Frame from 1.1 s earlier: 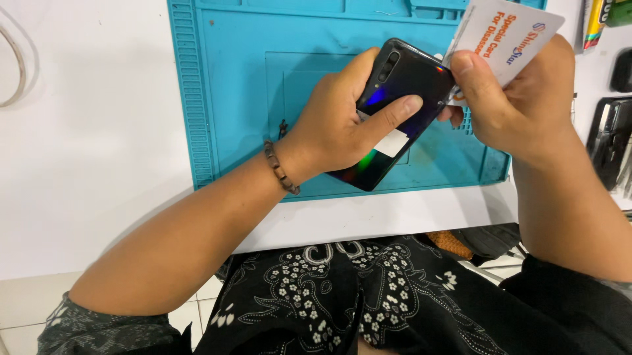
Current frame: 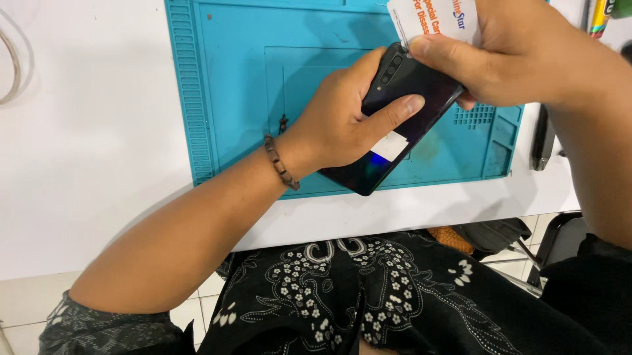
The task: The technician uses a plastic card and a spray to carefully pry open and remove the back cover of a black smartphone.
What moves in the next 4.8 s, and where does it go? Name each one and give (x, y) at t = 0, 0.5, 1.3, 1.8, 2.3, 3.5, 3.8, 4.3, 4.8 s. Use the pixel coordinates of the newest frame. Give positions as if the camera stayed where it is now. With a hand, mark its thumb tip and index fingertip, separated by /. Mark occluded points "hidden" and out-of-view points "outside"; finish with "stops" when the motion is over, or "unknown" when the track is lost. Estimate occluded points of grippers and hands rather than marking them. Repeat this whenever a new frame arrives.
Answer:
black smartphone: (393, 118) (391, 118) (386, 132) (391, 135) (381, 128) (363, 115) (358, 129) (395, 67) (378, 43)
black phone back cover: (393, 118) (391, 119) (388, 132) (398, 135) (391, 128) (374, 117) (367, 132) (411, 53) (417, 46)
white plastic pry card: (436, 18) (422, 24) (402, 33) (466, 48) (445, 50) (482, 36) stops
left hand: (417, 107)/(414, 86) (405, 81)/(419, 53) (415, 99)/(420, 74) (402, 71)/(447, 102) (408, 76)/(430, 118) (383, 43)/(425, 91) (376, 27)/(419, 98) outside/(398, 25) (394, 60)/(380, 14)

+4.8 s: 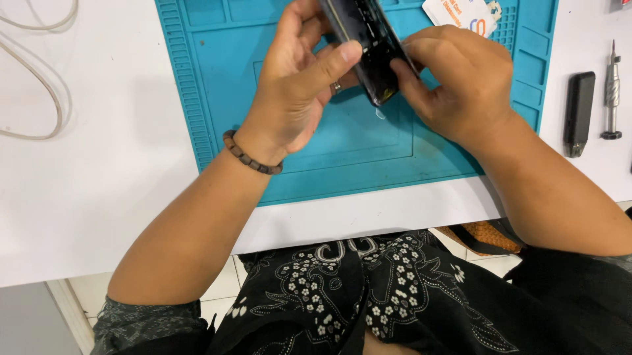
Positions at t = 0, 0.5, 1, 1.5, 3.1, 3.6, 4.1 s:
black smartphone: (361, 37) (343, 46) (345, 49) (324, 54) (260, 77) stops
black phone back cover: (391, 35) (441, 26) (517, 17) (467, 75) (367, 74) (339, 50) (247, 27)
green tool with metal needle: hidden hidden hidden hidden hidden outside (406, 81)
left hand: (353, 54)/(340, 11) (348, 55)/(334, 6) (353, 44)/outside (321, 46)/outside (369, 87)/(369, 52) (349, 60)/outside outside
right hand: (400, 57)/(406, 61) (432, 54)/(456, 24) (536, 29)/outside (502, 17)/(534, 20) unknown

